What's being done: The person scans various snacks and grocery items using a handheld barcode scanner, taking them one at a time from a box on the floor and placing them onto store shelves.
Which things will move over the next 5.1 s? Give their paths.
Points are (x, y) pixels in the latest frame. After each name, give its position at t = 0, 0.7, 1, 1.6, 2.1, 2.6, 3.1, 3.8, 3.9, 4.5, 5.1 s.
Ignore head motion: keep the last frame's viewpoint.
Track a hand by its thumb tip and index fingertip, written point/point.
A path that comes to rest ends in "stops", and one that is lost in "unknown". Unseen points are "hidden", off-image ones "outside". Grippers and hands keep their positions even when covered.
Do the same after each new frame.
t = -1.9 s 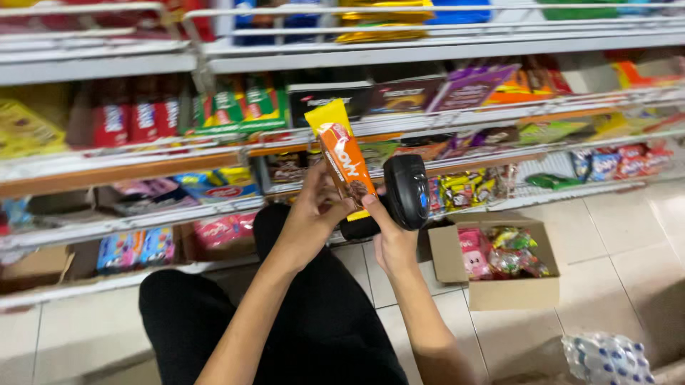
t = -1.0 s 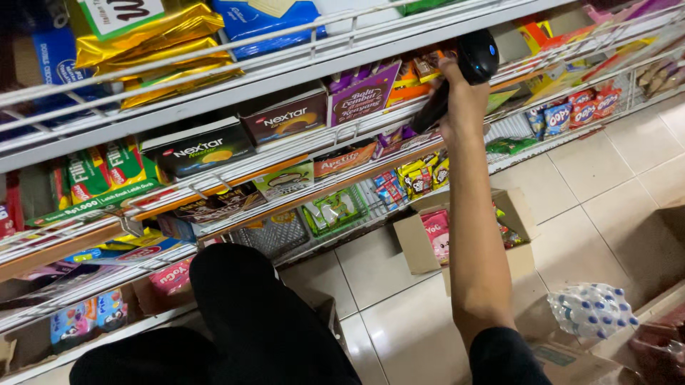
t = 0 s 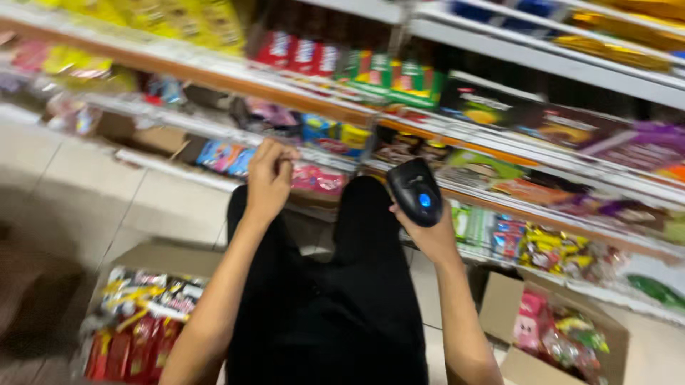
black handheld barcode scanner: (415, 192) (154, 240) (158, 248) (178, 241) (176, 236) (143, 213) (201, 194) (259, 182) (284, 193) (544, 274) outside
red Ritz cracker packet: hidden (147, 303) (147, 303) (163, 297) (121, 304) (79, 252) (124, 208) (196, 188) (229, 176) (553, 214) outside
left hand: (283, 163)/(292, 154) (150, 279)/(145, 275) (173, 305)/(170, 301) (184, 305)/(184, 299) (156, 304)/(135, 290) (139, 259)/(105, 243) (149, 212)/(92, 183) (212, 176)/(200, 142) (247, 167)/(229, 132) (496, 247)/(513, 210) (625, 268)/(632, 262)
right hand: (393, 210)/(401, 197) (158, 256)/(154, 241) (163, 261)/(157, 248) (178, 257)/(181, 247) (177, 253)/(178, 244) (145, 237)/(134, 227) (217, 210)/(192, 188) (235, 211)/(247, 187) (255, 219)/(268, 197) (502, 258)/(535, 250) (681, 319)/outside

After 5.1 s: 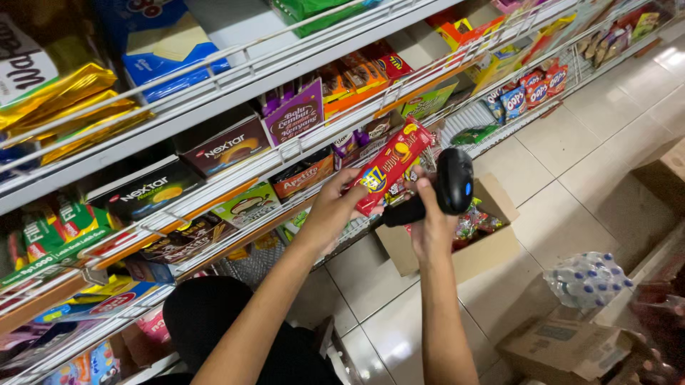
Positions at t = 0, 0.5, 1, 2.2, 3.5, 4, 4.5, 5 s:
black handheld barcode scanner: (449, 184) (469, 146) (472, 73) (134, 351) outside outside outside outside
red Ritz cracker packet: (392, 167) (436, 95) (434, 72) hidden hidden hidden hidden hidden
left hand: (365, 185)/(370, 174) (431, 130)/(424, 123) (416, 133)/(420, 126) outside/(75, 374) outside outside outside outside
right hand: (421, 183)/(430, 169) (433, 143)/(448, 130) (450, 80)/(453, 78) outside/(122, 374) outside outside outside outside

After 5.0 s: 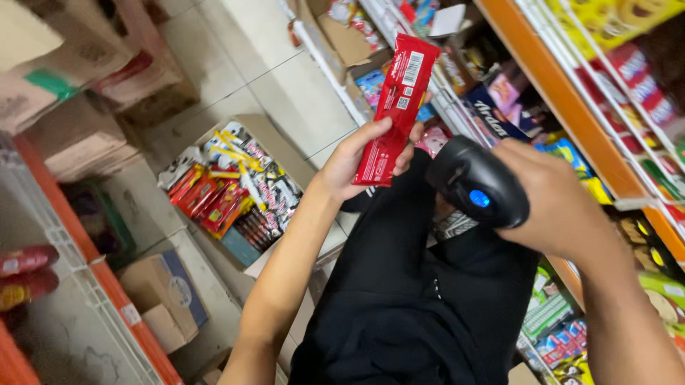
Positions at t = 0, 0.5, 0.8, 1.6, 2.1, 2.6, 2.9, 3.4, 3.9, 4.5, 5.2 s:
black handheld barcode scanner: (478, 184) (574, 187) (568, 151) outside outside outside outside outside outside (480, 219) (284, 200)
red Ritz cracker packet: (396, 110) (446, 131) (446, 119) (596, 229) outside outside outside outside outside stops
left hand: (384, 119)/(424, 100) (444, 153)/(485, 140) (451, 109)/(474, 137) (654, 317)/(673, 263) outside outside outside outside outside (388, 211)/(396, 192) (244, 219)/(231, 205)
right hand: (489, 212)/(482, 168) (554, 226)/(579, 166) (530, 186)/(556, 140) (636, 322)/outside outside outside outside outside outside (462, 250)/(482, 211) (286, 219)/(283, 193)

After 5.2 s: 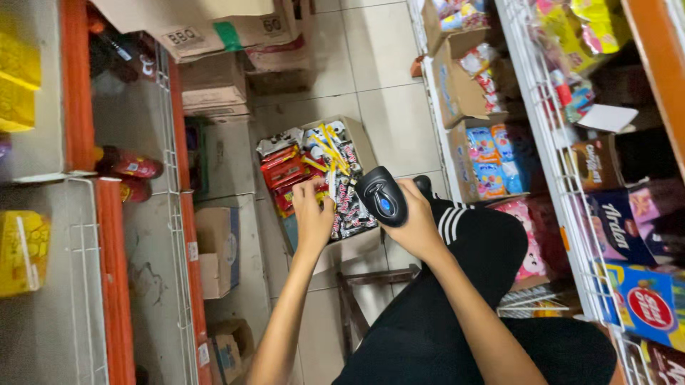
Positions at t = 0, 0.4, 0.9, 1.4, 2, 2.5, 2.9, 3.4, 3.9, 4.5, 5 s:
black handheld barcode scanner: (382, 197) (364, 196) (359, 185) (366, 188) (375, 187) (505, 211) (584, 243) (546, 246) outside outside outside
red Ritz cracker packet: (291, 198) (291, 198) (291, 198) (310, 185) (329, 184) (459, 156) (531, 190) (539, 198) outside outside outside
left hand: (327, 198)/(321, 181) (321, 196)/(313, 183) (316, 192)/(296, 178) (314, 190)/(308, 185) (325, 190)/(324, 184) (445, 151)/(479, 160) (497, 175)/(538, 192) (517, 186)/(525, 172) outside outside outside
right hand: (376, 215)/(384, 189) (363, 210)/(365, 186) (360, 195)/(361, 178) (365, 200)/(367, 184) (375, 202)/(376, 186) (503, 236)/(515, 208) (575, 276)/(598, 242) (506, 251)/(539, 233) outside outside outside

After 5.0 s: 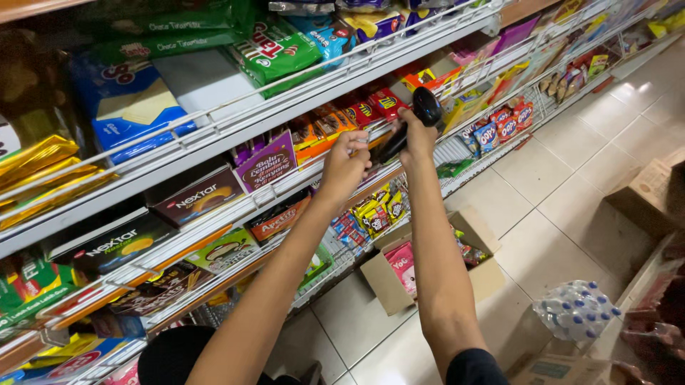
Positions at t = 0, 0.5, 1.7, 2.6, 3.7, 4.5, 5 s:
black handheld barcode scanner: (423, 110) (417, 95) outside outside outside outside outside
left hand: (367, 150)/(367, 135) (359, 153)/(360, 139) outside outside outside outside outside
right hand: (400, 109)/(405, 111) (397, 107)/(399, 104) outside outside outside outside outside

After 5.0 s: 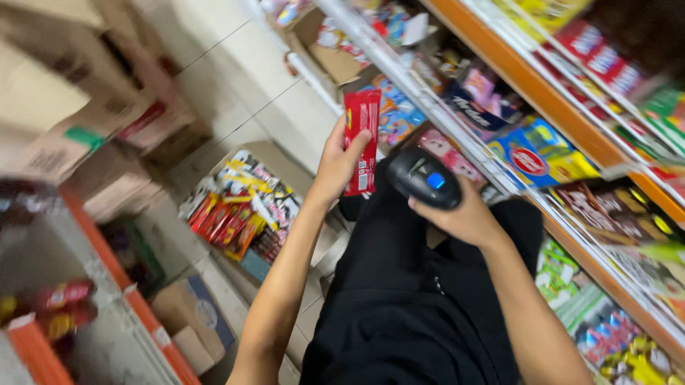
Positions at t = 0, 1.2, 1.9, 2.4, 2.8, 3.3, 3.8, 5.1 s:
black handheld barcode scanner: (424, 179) outside outside outside outside (654, 269) (358, 201) (301, 200)
red Ritz cracker packet: (361, 142) outside outside outside outside hidden hidden hidden
left hand: (368, 131)/(367, 108) outside outside outside outside (622, 251)/(646, 239) (291, 193)/(292, 182) (257, 225)/(234, 216)
right hand: (415, 202)/(427, 179) outside outside outside outside (613, 283)/(626, 264) (353, 220)/(356, 203) (298, 212)/(301, 203)

